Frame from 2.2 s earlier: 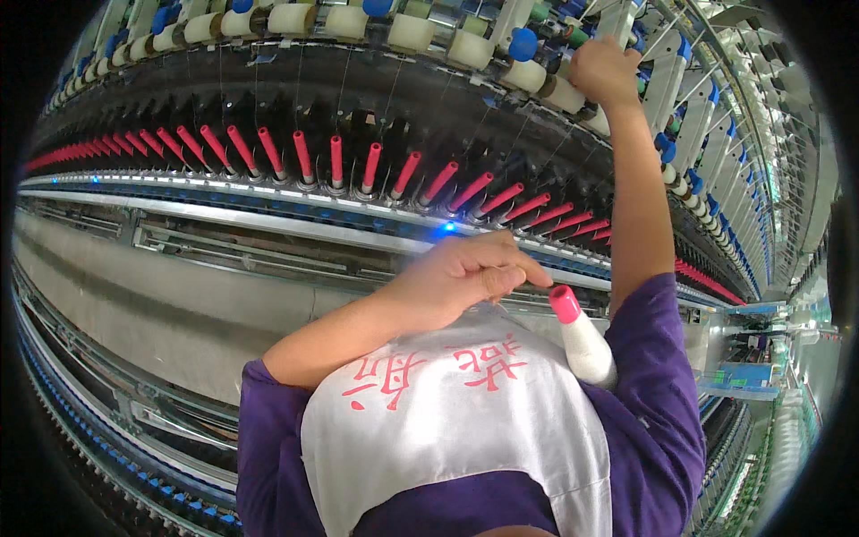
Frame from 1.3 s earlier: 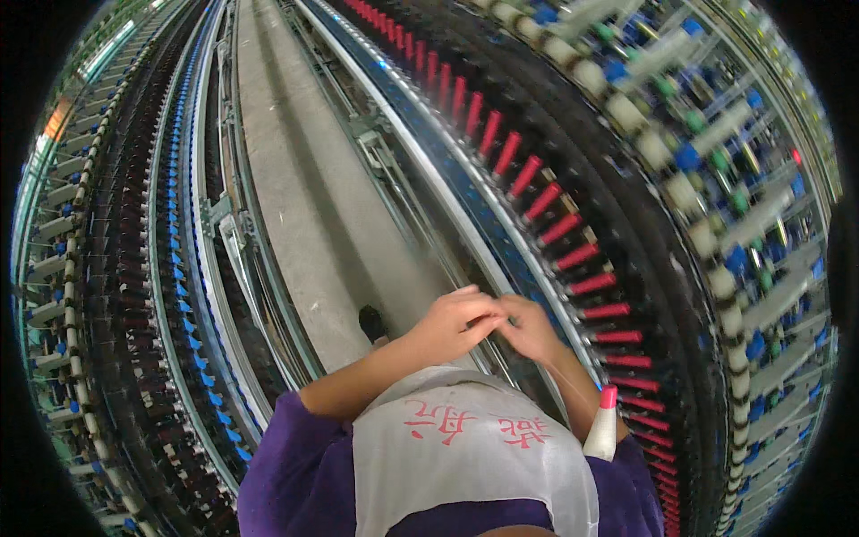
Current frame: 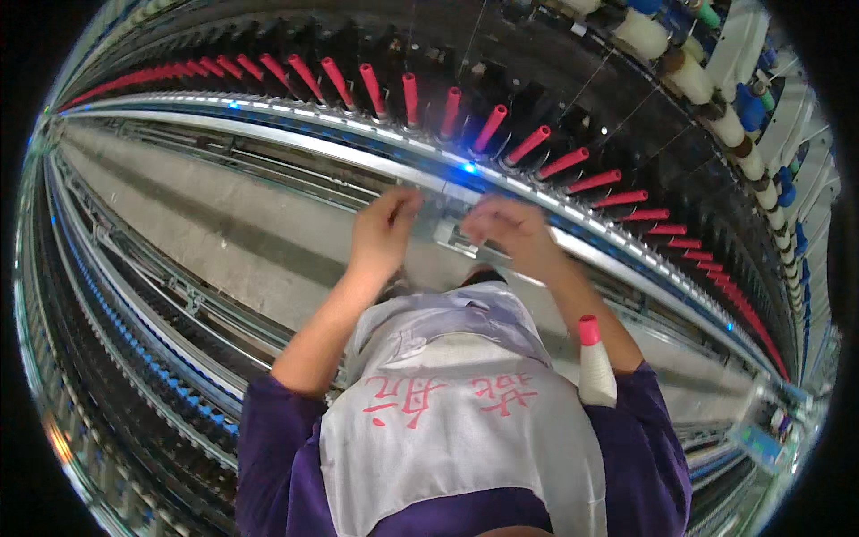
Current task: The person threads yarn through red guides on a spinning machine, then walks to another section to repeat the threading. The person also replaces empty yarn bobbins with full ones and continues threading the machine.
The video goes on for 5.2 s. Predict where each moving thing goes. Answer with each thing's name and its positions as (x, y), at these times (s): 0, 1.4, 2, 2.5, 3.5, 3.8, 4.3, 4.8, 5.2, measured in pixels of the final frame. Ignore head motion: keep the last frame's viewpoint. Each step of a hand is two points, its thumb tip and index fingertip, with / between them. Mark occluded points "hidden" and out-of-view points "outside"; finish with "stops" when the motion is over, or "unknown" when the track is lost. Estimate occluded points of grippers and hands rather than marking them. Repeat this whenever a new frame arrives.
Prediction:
white yarn bobbin with pink tip: (596, 364) (596, 392) (601, 391) (600, 392) (577, 387) (539, 393) (515, 396) (492, 393) (467, 387)
thin white yarn strand: (450, 226) (528, 204) (528, 205) (526, 207) (444, 224) (454, 220) (471, 180) hidden hidden
left hand: (414, 206)/(414, 203) (473, 171)/(475, 166) (479, 171)/(477, 169) (480, 176)/(485, 158) (387, 222)/(389, 220) (431, 204)/(436, 202) (455, 181)/(453, 177) (440, 200)/(446, 195) (415, 227)/(421, 225)
right hand: (482, 229)/(469, 231) (591, 238)/(579, 239) (586, 239)/(574, 239) (578, 239)/(566, 241) (507, 239)/(503, 230) (477, 229)/(476, 227) (482, 194)/(489, 181) (486, 172)/(493, 155) (485, 162)/(490, 163)

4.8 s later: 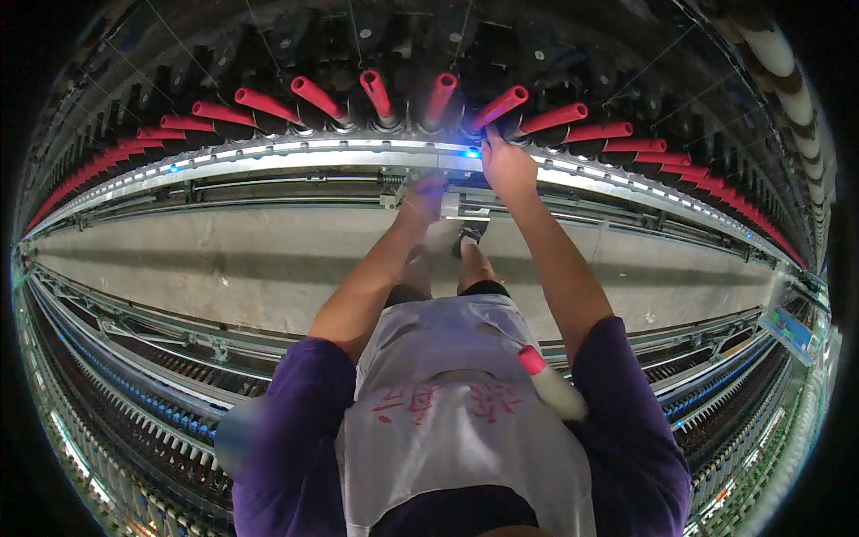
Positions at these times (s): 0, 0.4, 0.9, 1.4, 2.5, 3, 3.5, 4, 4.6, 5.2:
white yarn bobbin with pink tip: (552, 385) (526, 384) (530, 379) (562, 383) (506, 381) (547, 385) (595, 386) (607, 367) (643, 353) (673, 355)
thin white yarn strand: hidden hidden hidden hidden hidden hidden hidden (530, 175) (525, 165) (503, 206)
left hand: (441, 188)/(445, 179) (423, 228)/(428, 222) (420, 230)/(427, 227) (435, 196)/(442, 194) (415, 222)/(420, 222) (441, 176)/(445, 180) (437, 175)/(436, 185) (455, 172)/(456, 164) (453, 156)/(453, 159) (422, 198)/(421, 184)
right hand: (486, 146)/(488, 124) (481, 135)/(487, 134) (475, 170)/(480, 165) (492, 208)/(495, 193) (484, 164)/(485, 161) (463, 239)/(461, 228) (553, 224)/(544, 227) (613, 190)/(599, 185) (611, 176)/(588, 173) (601, 210)/(579, 210)

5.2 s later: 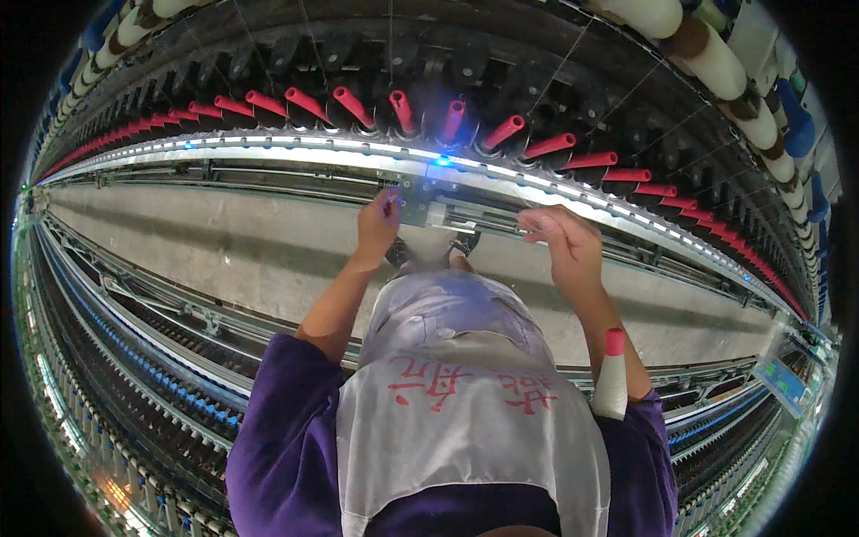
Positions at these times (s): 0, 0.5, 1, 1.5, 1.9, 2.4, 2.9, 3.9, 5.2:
white yarn bobbin with pink tip: (611, 376) (601, 384) (586, 381) (562, 388) (379, 531) (559, 355) (419, 404) (114, 281) (70, 224)
thin white yarn strand: (463, 212) (479, 190) (459, 189) (522, 328) hidden hidden hidden hidden hidden
left hand: (399, 199)/(400, 187) (452, 162)/(443, 142) (457, 163)/(447, 141) (442, 209)/(447, 199) (298, 476)/(361, 483) (302, 398)/(339, 391) (311, 323)/(312, 312) (122, 262)/(134, 260) (55, 260)/(57, 256)
right hand: (543, 218)/(523, 217) (514, 223)/(498, 221) (467, 219)/(465, 200) (476, 149)/(468, 147) unknown

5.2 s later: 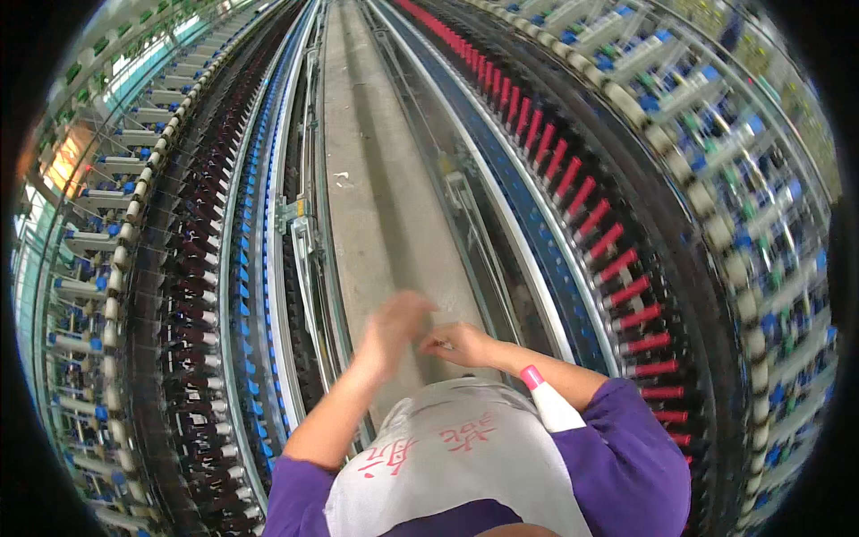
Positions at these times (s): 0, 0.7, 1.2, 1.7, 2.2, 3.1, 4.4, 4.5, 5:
white yarn bobbin with pink tip: (550, 401) (408, 105) (414, 44) (402, 25) (391, 17) (359, 10) outside outside outside
thin white yarn strand: hidden (356, 99) (384, 47) (373, 30) (358, 23) (332, 19) outside stops
left hand: (417, 309)/(429, 311) (339, 109)/(341, 113) (370, 53)/(372, 57) (358, 33)/(358, 36) (345, 29)/(345, 31) (324, 21)/(324, 23) (339, 1)/(339, 2) outside/(341, 1) outside
right hand: (432, 359)/(422, 353) (375, 88)/(371, 93) (401, 36)/(397, 42) (390, 24)/(386, 28) (371, 16)/(368, 19) (343, 15)/(340, 18) outside outside outside

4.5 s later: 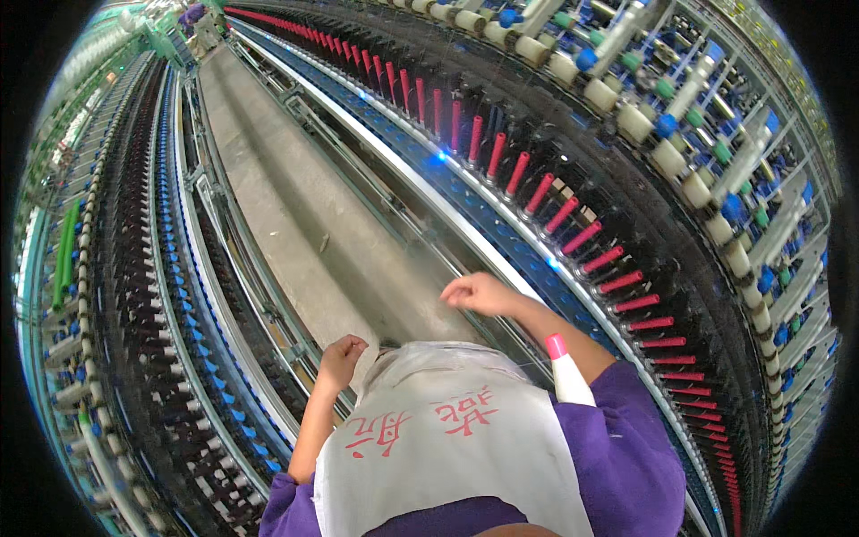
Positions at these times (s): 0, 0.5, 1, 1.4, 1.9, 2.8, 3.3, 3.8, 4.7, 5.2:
white yarn bobbin with pink tip: (568, 373) (428, 282) (410, 213) (377, 206) (366, 212) (428, 252) (463, 364) (463, 287) (440, 186) (438, 217)
thin white yarn strand: (400, 346) (326, 216) hidden hidden hidden (425, 167) (478, 202) (470, 180) (458, 176) (449, 176)
left hand: (364, 346)/(364, 347) (308, 200)/(308, 205) (324, 169)/(324, 174) (346, 136)/(349, 140) (351, 143)/(352, 147) (419, 157)/(418, 162) (445, 167)/(454, 160) (431, 161)/(431, 165) (445, 179)/(455, 161) (451, 180)/(458, 160)
right hand: (451, 303)/(444, 300) (454, 107)/(473, 99) (476, 101)/(479, 95) (469, 107)/(472, 103) (478, 102)/(478, 112) (430, 174)/(428, 177) (534, 245)/(524, 243) (518, 204)/(511, 203) (466, 161)/(459, 164) (436, 169)/(447, 164)

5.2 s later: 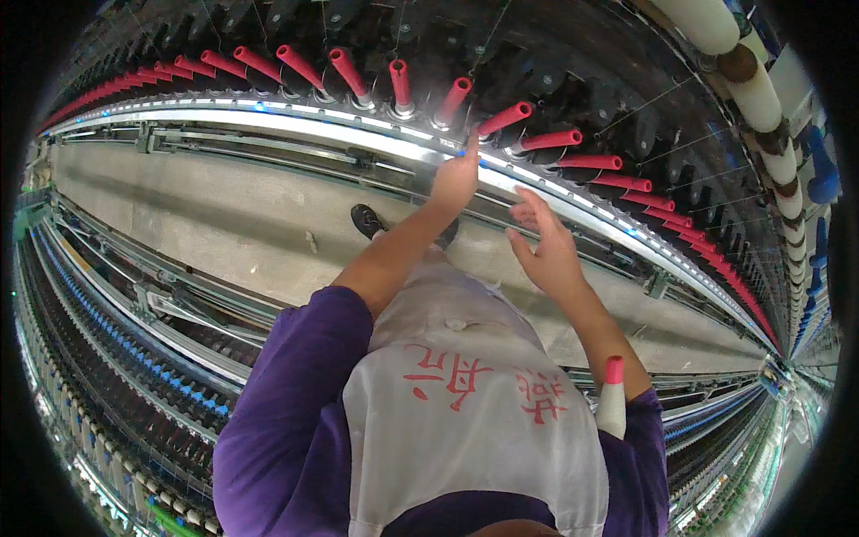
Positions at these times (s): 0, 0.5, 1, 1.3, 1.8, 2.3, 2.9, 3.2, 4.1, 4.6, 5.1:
white yarn bobbin with pink tip: (612, 399) (597, 390) (620, 407) (633, 361) (542, 386) (169, 201) (90, 190) (71, 187) (49, 162) hidden hidden
thin white yarn strand: (501, 192) (505, 212) hidden hidden hidden (140, 227) (79, 227) (68, 217) (49, 185) (39, 189) hidden
left hand: (476, 164)/(471, 128) (502, 224)/(502, 217) (510, 440)/(531, 431) (491, 379)/(513, 370) (430, 312)/(421, 303) (122, 273)/(124, 270) (68, 254)/(68, 253) (61, 239)/(61, 238) (45, 205)/(47, 203) (35, 205)/(36, 203) unknown
right hand: (513, 233)/(518, 207) (519, 178)/(517, 179) unknown

